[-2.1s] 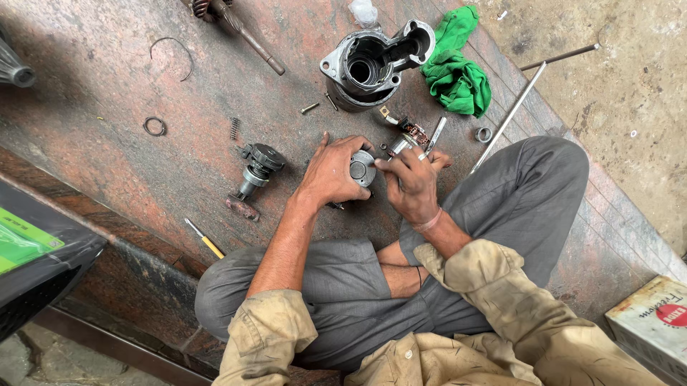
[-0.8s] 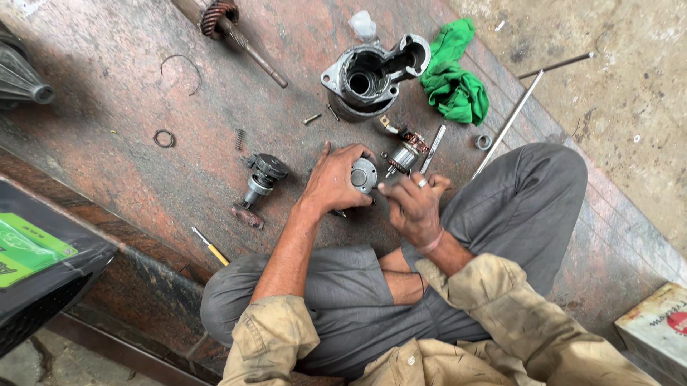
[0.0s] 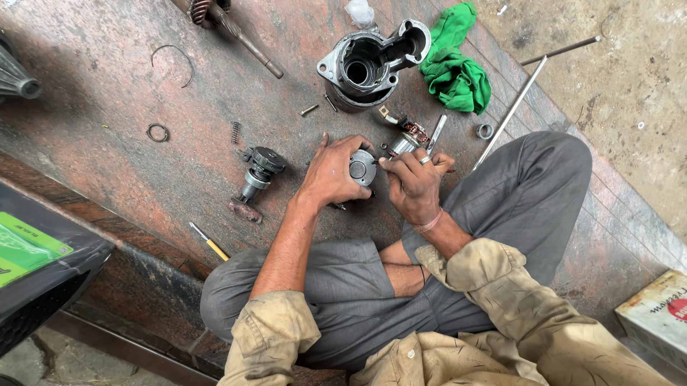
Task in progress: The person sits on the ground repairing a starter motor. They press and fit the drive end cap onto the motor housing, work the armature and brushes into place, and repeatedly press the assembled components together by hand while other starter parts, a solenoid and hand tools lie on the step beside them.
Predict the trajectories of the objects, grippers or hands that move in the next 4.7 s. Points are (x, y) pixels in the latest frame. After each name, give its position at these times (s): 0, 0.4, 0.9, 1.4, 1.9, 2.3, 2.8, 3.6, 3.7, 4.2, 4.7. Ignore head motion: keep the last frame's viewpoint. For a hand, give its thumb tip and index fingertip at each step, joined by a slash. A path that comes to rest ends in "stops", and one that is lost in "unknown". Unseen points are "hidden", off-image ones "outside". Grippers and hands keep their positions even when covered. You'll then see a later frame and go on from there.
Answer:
thin red-handled scraping tool: (411, 167) (413, 174) (414, 168) (410, 163) (412, 177) (406, 171) (404, 185) (405, 176) (402, 185) (406, 174) (410, 180)

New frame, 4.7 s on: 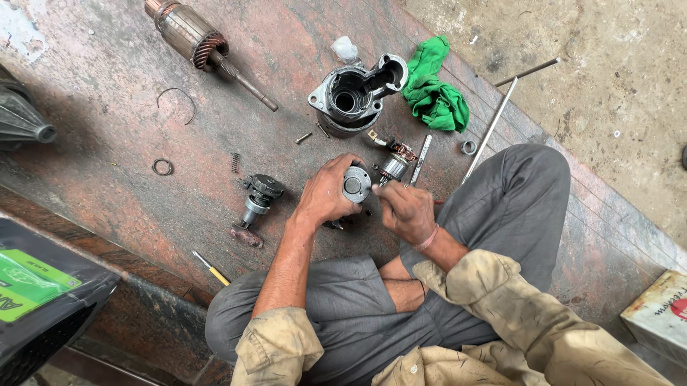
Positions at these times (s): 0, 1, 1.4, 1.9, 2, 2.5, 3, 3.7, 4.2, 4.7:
thin red-handled scraping tool: (403, 195) hidden hidden (392, 189) (393, 182) hidden hidden hidden hidden (398, 190)
right hand: (382, 196)/(376, 190) (372, 210)/(355, 184) (379, 209)/(362, 192) (378, 191)/(370, 179) (375, 191)/(369, 180) (378, 201)/(366, 187) (380, 201)/(368, 186) (378, 199)/(368, 182) (375, 202)/(364, 189) (378, 196)/(369, 184)

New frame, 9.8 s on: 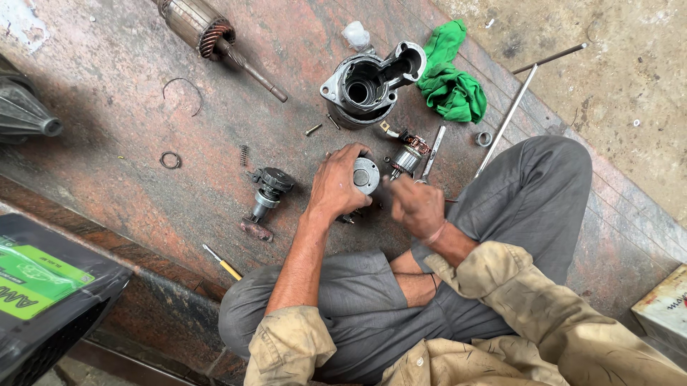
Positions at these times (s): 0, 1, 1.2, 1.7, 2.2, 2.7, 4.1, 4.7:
thin red-handled scraping tool: (416, 192) (414, 194) (417, 190) (414, 197) (411, 197) hidden (409, 166) (411, 170)
right hand: (394, 199)/(384, 185) (388, 196)/(387, 192) (389, 193)/(389, 189) (389, 196)/(387, 190) (385, 191)/(384, 187) (386, 189)/(383, 183) (398, 170)/(391, 162) (398, 172)/(391, 161)

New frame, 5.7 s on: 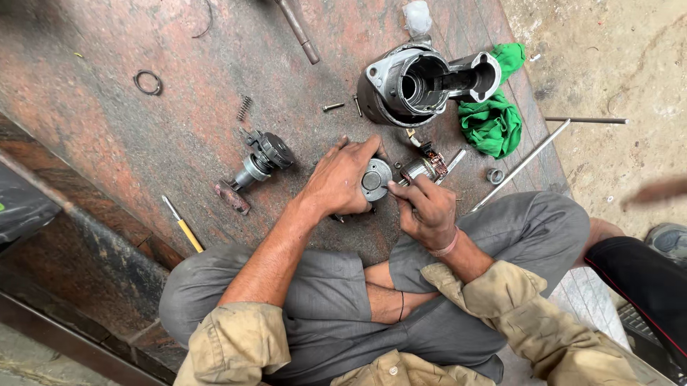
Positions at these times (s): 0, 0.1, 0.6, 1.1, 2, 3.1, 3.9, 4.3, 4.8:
thin red-handled scraping tool: (419, 193) (421, 183) (422, 189) (427, 172) (425, 180) (426, 182) (423, 188) (421, 182) (419, 189)
left hand: (371, 195)/(375, 155) (370, 194)/(376, 155) (368, 196)/(377, 155) (369, 193)/(375, 152) (369, 194)/(373, 155) (368, 194)/(376, 158) (362, 199)/(376, 159) (358, 198)/(375, 160) (356, 203)/(378, 161)

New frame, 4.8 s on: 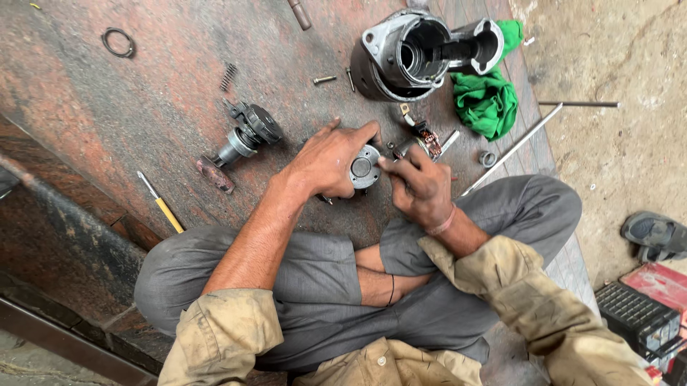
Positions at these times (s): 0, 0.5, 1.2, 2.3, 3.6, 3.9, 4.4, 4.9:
thin red-handled scraping tool: (412, 169) (410, 171) (422, 172) (411, 171) (416, 176) (414, 179) (416, 181) (413, 191)
right hand: (391, 169)/(382, 158) (389, 169)/(380, 158) (410, 160)/(411, 149) (388, 168)/(384, 160) (393, 178)/(389, 171) (390, 178)/(388, 171) (389, 183)/(387, 175) (391, 189)/(384, 178)

